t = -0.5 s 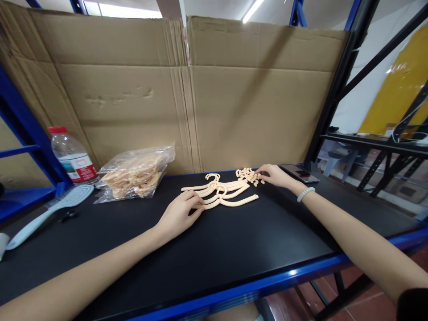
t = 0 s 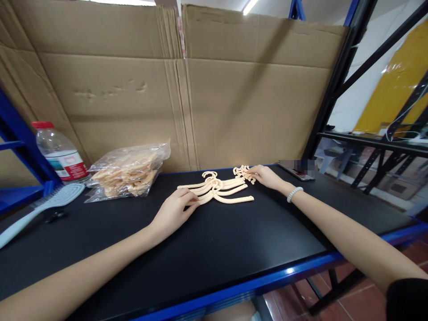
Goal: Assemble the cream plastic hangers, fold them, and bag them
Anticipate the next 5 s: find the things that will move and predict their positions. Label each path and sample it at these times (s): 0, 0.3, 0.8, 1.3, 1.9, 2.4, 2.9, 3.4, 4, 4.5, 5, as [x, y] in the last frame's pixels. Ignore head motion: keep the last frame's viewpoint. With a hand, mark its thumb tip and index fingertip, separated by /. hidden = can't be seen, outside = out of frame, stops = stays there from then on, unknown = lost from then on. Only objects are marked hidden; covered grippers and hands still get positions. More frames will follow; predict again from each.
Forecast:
cream plastic hanger body: [215, 194] [214, 193] [214, 190] [207, 185] [205, 185] [205, 184] [206, 186] [205, 185] stops
cream hanger end piece: [250, 174] [251, 173] [257, 162] [244, 169] [255, 169] [250, 171] [248, 171] [245, 170] [248, 169] stops
left hand: [198, 203]/[198, 205] [197, 202]/[199, 203] [197, 199]/[197, 201] [194, 197]/[192, 195] stops
right hand: [251, 174]/[245, 174] [251, 173]/[246, 173] [268, 152]/[263, 154] [247, 177]/[247, 169] [244, 180]/[245, 174] [244, 184]/[245, 180] [242, 184]/[243, 184] [240, 185]/[243, 185] [242, 181]/[245, 183] [240, 184]/[243, 185] [239, 182]/[241, 182]

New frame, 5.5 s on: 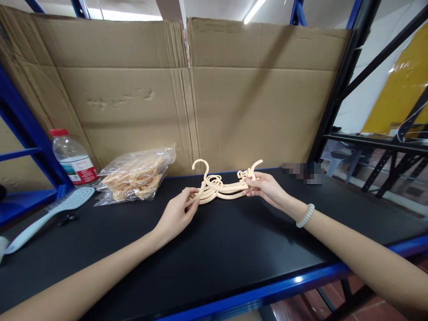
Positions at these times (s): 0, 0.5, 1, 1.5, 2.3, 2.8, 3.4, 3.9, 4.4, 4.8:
cream plastic hanger body: [205, 183] [200, 176] [218, 220] [217, 218] [214, 213] stops
cream hanger end piece: [253, 170] [256, 177] [276, 209] [273, 207] [271, 206] stops
left hand: [199, 200]/[200, 194] [193, 193]/[195, 190] [197, 229]/[201, 231] [196, 211]/[195, 212] [201, 223]/[194, 225] [198, 217]/[194, 216] [191, 201]/[191, 201] [189, 202]/[191, 203] [186, 198]/[189, 196] [185, 199]/[188, 197]
right hand: [243, 181]/[245, 180] [260, 177]/[255, 174] [277, 212]/[274, 209] [265, 195]/[265, 194] [260, 214]/[266, 212] [254, 198]/[262, 199] [256, 185]/[258, 188] [239, 198]/[238, 202] [243, 189]/[240, 191] [262, 174]/[261, 176]

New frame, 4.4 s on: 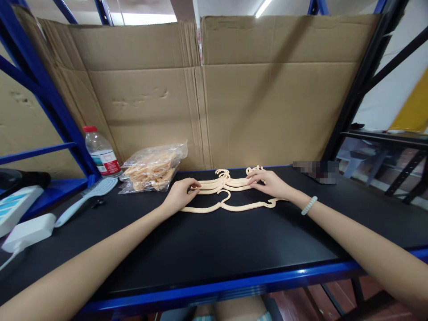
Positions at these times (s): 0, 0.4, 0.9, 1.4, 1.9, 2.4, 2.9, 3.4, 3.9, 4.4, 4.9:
cream plastic hanger body: [223, 187] [223, 187] [223, 186] [223, 186] [223, 184] [219, 171] [219, 173] [220, 178] [222, 180] [222, 180] [220, 172]
cream hanger end piece: hidden [270, 176] [270, 177] [270, 176] [274, 171] [267, 157] [271, 168] [264, 168] [263, 171] [264, 169] [269, 166]
right hand: [251, 184]/[248, 187] [271, 171]/[270, 173] [272, 177]/[276, 180] [271, 177]/[276, 182] [277, 174]/[278, 178] [272, 163]/[273, 169] [258, 179]/[259, 179] [256, 179]/[260, 181] [255, 183]/[261, 183] [254, 183]/[259, 182] [256, 174]/[261, 174]

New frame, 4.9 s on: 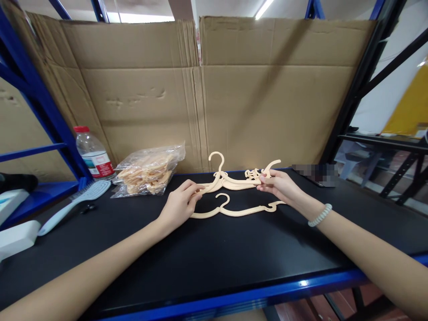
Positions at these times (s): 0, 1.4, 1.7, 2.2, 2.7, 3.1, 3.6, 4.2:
cream plastic hanger body: [219, 176] [223, 208] [223, 204] stops
cream hanger end piece: [269, 169] [279, 204] [277, 201] stops
left hand: [199, 194]/[205, 192] [194, 215]/[192, 219] [194, 212]/[194, 215] [200, 211]/[201, 210] [198, 199]/[202, 201] [188, 199]/[197, 197] [190, 195]/[197, 193] [191, 193]/[196, 189]
right hand: [256, 178]/[261, 177] [280, 209]/[277, 207] [278, 206]/[276, 204] [267, 187]/[262, 190] [264, 183]/[259, 186] [265, 182]/[262, 185] [273, 177]/[270, 179] [271, 180]/[267, 179]

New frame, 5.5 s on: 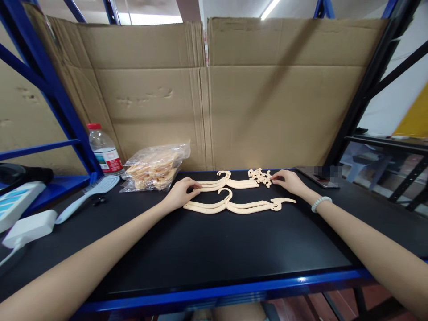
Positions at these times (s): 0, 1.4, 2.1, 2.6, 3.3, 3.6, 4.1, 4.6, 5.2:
cream plastic hanger body: [225, 183] [226, 177] [224, 175] [226, 178] [226, 180] [226, 180] [226, 180] [224, 174] [220, 175]
cream hanger end piece: [271, 178] [280, 169] [271, 172] [267, 176] [266, 178] [266, 178] [269, 175] [272, 172] [274, 165]
left hand: [199, 191]/[201, 190] [194, 184]/[189, 184] [195, 186]/[191, 187] [194, 187]/[191, 188] [195, 187]/[192, 188] [194, 187]/[191, 188] [194, 187]/[191, 189] [198, 189]/[197, 186] [195, 190]/[192, 193]
right hand: [273, 181]/[270, 181] [285, 177]/[285, 174] [260, 181]/[262, 182] [257, 186]/[261, 186] [257, 188]/[263, 186] [258, 189]/[265, 186] [258, 187]/[265, 184] [258, 185]/[267, 182] [262, 172]/[260, 170]

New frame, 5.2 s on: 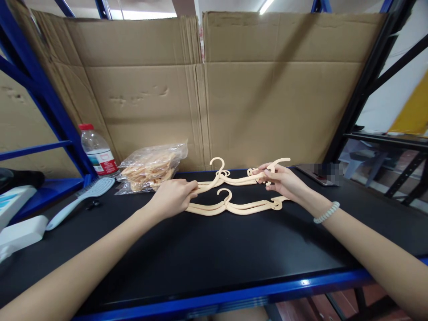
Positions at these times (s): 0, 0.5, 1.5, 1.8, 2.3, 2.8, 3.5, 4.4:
cream plastic hanger body: [219, 176] [218, 188] [227, 214] [228, 213] [228, 209] [229, 203] stops
cream hanger end piece: [275, 164] [269, 178] [284, 205] [287, 208] [284, 208] [284, 203] [284, 197] [284, 197]
left hand: [193, 192]/[191, 195] [188, 195]/[188, 198] [190, 218]/[190, 217] [194, 218]/[192, 215] [201, 212]/[199, 213] [203, 208]/[201, 208] [198, 198]/[201, 198] [189, 188]/[197, 187]
right hand: [263, 172]/[260, 170] [271, 179]/[266, 176] [283, 204]/[282, 203] [275, 211]/[267, 201] [266, 213]/[261, 203] [265, 206]/[261, 198] [274, 174]/[272, 179] [276, 178]/[272, 176]

